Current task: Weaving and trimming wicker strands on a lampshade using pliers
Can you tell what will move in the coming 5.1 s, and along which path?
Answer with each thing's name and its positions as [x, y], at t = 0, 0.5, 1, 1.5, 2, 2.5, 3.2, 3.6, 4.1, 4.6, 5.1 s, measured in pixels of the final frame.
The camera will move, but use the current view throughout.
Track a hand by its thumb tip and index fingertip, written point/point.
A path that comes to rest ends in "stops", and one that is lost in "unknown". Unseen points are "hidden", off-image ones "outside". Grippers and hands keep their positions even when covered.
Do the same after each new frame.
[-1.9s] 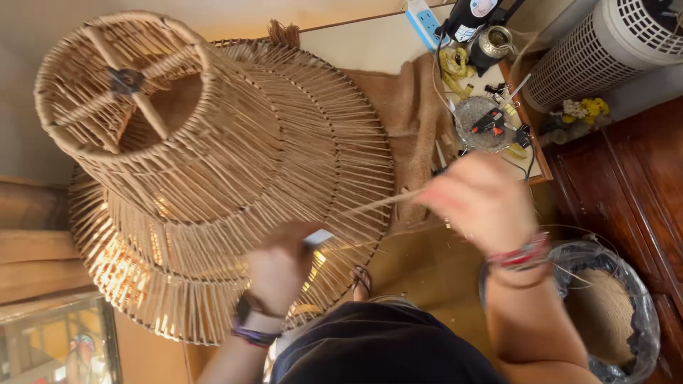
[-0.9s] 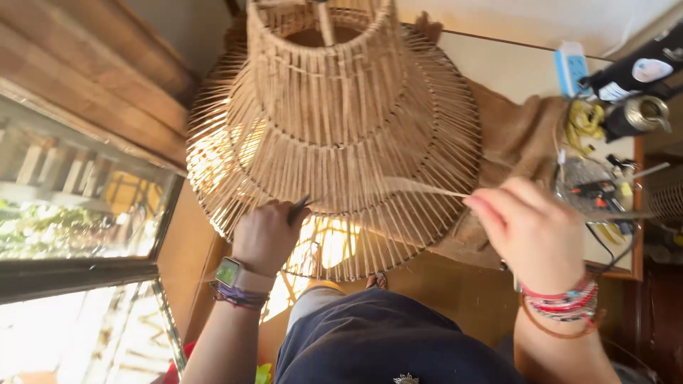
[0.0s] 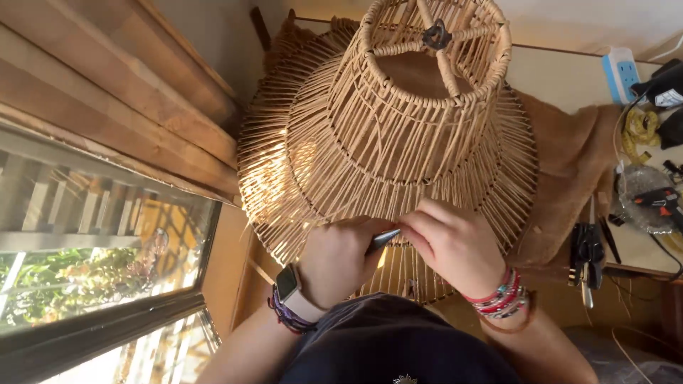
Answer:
yellow and black needle-nose pliers: [379, 239] [370, 234] [355, 221] [386, 231] [433, 223] [385, 192] [384, 190] [438, 238] [407, 200] [408, 193] [448, 212]
long wicker strand: [399, 227] [401, 224] [373, 146] [358, 138] [351, 131] [371, 115] [364, 127] [389, 175] [374, 149] [379, 154] [403, 174]
left hand: [385, 247]/[391, 231] [380, 238]/[376, 235] [385, 200]/[393, 207] [367, 163]/[381, 164] [344, 138]/[349, 133] [358, 143]/[353, 139] [362, 140]/[357, 139] [400, 189]/[409, 180] [376, 170]/[371, 175] [379, 166]/[373, 167] [413, 183]/[409, 180]
right hand: [401, 226]/[401, 225] [425, 234]/[426, 238] [450, 205]/[458, 189] [394, 259]/[381, 215] [421, 255]/[403, 233] [374, 224]/[368, 216] [372, 218]/[365, 209] [444, 254]/[446, 243] [420, 233]/[399, 231] [416, 221]/[402, 217] [458, 236]/[448, 226]

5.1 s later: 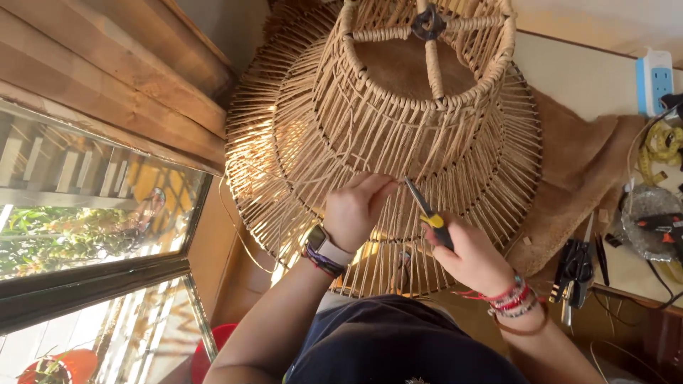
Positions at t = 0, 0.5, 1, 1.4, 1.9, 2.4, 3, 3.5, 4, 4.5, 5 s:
yellow and black needle-nose pliers: [432, 219] [422, 197] [467, 207] [464, 191] [503, 196] [482, 173] [499, 216] [398, 229] [389, 223] [397, 221] [385, 219]
long wicker strand: [384, 177] [382, 162] [429, 174] [426, 163] [465, 165] [451, 153] [486, 139] [498, 124] [450, 143] [497, 128] [495, 122]
left hand: [396, 186]/[393, 182] [391, 169]/[387, 172] [433, 180]/[427, 178] [434, 169]/[423, 174] [473, 171]/[463, 174] [459, 157]/[448, 165] [506, 208]/[503, 200] [401, 212]/[412, 221] [394, 209]/[402, 216] [406, 213]/[409, 221] [392, 208]/[397, 214]
right hand: [439, 245]/[431, 233] [434, 227]/[420, 223] [475, 236]/[463, 223] [482, 219]/[460, 219] [516, 221]/[499, 212] [505, 197]/[484, 197] [484, 235]/[481, 191] [570, 105]/[559, 123] [470, 139]/[470, 145] [559, 114]/[549, 116] [545, 117]/[544, 113]

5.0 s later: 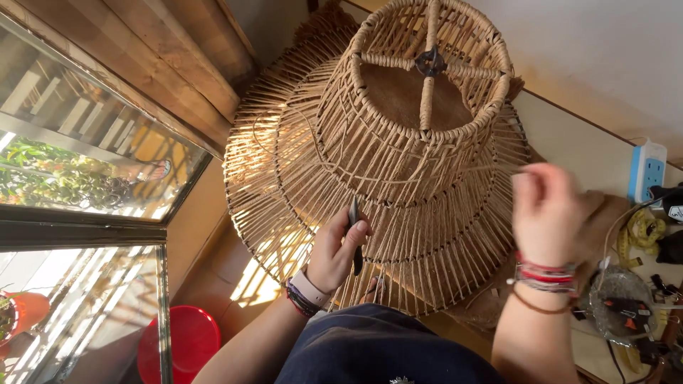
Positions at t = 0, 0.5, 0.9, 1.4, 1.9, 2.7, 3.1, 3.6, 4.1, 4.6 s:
yellow and black needle-nose pliers: [355, 233] [358, 230] [353, 230] [345, 229] [323, 220] [319, 134] [321, 149] [343, 165] [341, 171] [367, 177]
long wicker strand: [480, 169] [447, 178] [470, 171] [471, 175] [447, 183] [433, 186] [433, 186] [436, 188] [439, 186] [432, 181]
left hand: [363, 223]/[369, 231] [366, 221]/[373, 230] [361, 223]/[366, 231] [352, 223]/[358, 232] [339, 222]/[338, 230] [357, 147]/[344, 151] [350, 150]/[351, 153] [375, 164]/[366, 173] [371, 168]/[369, 170] [400, 174]/[392, 179]
right hand: [527, 175]/[526, 171] [472, 172]/[470, 178] [515, 167]/[506, 170] [517, 175]/[508, 180] [464, 186]/[470, 175] [450, 190]/[456, 192] [456, 186]/[445, 198] [450, 187]/[454, 186] [462, 184]/[450, 207] [447, 184]/[449, 184]

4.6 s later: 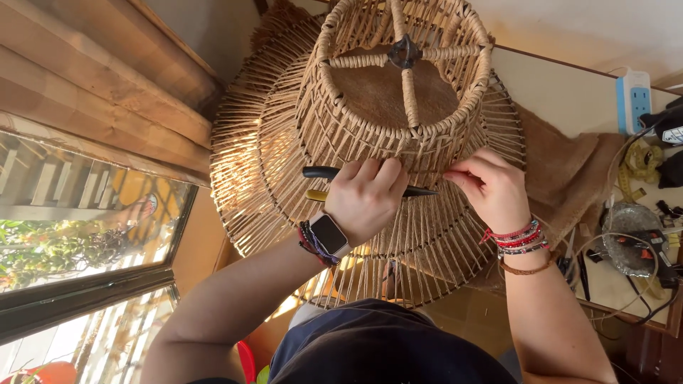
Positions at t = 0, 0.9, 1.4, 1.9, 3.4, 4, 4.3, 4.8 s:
yellow and black needle-nose pliers: [365, 186] [338, 216] [319, 198] [313, 197] [397, 184] [406, 177] [392, 204] [342, 177]
long wicker strand: [432, 173] [448, 173] [457, 172] [455, 173] [431, 155] [427, 136] [422, 132] [422, 132]
left hand: [398, 175]/[390, 181] [343, 193]/[345, 162] [322, 180]/[327, 133] [317, 175]/[323, 131] [423, 170]/[425, 131] [420, 165]/[428, 128] [417, 180]/[404, 150] [373, 178]/[316, 137]
right hand: [447, 171]/[449, 171] [443, 171]/[461, 185] [450, 172]/[463, 182] [451, 173]/[464, 181] [456, 160]/[462, 160] [465, 146]/[465, 149] [483, 151]/[490, 128] [385, 114]/[408, 93]

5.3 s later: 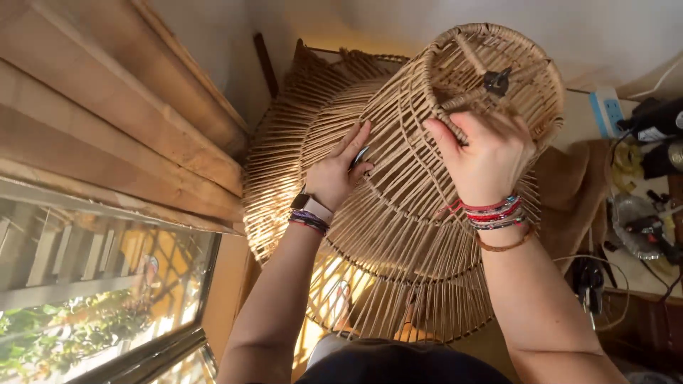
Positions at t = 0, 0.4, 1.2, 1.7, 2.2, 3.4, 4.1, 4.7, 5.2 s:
yellow and black needle-nose pliers: [357, 158] [347, 190] [382, 220] [385, 195] [371, 204] [493, 355] [303, 280] [401, 283] [367, 260]
long wicker strand: [440, 197] [440, 197] [437, 205] [436, 202] [451, 203] [546, 366] [470, 269] [431, 283] [415, 235]
left hand: [371, 166]/[369, 124] [365, 185]/[372, 155] [392, 210]/[401, 164] [402, 183]/[419, 167] [394, 196]/[414, 182] [536, 362]/[511, 338] [332, 273]/[323, 262] [412, 287]/[419, 278] [396, 241]/[405, 248]
right hand: [422, 120]/[449, 119] [455, 191]/[461, 185] [448, 211]/[447, 216] [443, 211]/[442, 211] [468, 213]/[465, 209] [535, 338]/[544, 339] [515, 279]/[518, 274] [438, 283]/[439, 281] [433, 292]/[430, 281]

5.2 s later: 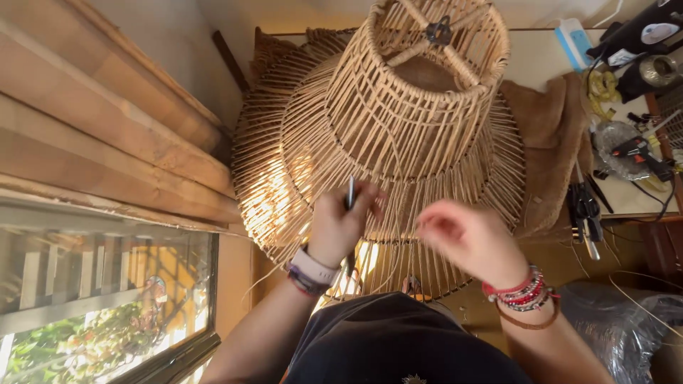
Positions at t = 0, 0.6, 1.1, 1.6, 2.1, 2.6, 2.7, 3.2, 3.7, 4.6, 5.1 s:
yellow and black needle-nose pliers: [351, 213] [439, 219] [409, 206] [467, 228] [434, 195] [489, 207] [474, 196] [456, 186] [492, 177] [470, 170] [534, 186]
long wicker strand: [390, 176] [374, 171] [382, 163] [419, 185] [396, 168] [449, 179] [419, 166] [423, 168] [465, 161] [452, 161] [495, 130]
left hand: [375, 189]/[385, 195] [358, 174]/[357, 176] [371, 168]/[369, 173] [416, 188]/[428, 188] [396, 181]/[394, 187] [455, 181]/[452, 178] [432, 178]/[428, 177] [424, 175]/[418, 176] [457, 167]/[455, 168] [441, 163]/[437, 169] [554, 184]/[541, 156]
right hand: [420, 233]/[416, 223] [442, 244]/[423, 227] [419, 238]/[400, 208] [479, 241]/[481, 231] [453, 222]/[426, 200] [509, 228]/[498, 206] [488, 218]/[474, 201] [481, 202]/[460, 191] [513, 195]/[494, 189] [498, 178]/[477, 169] [524, 201]/[517, 168]

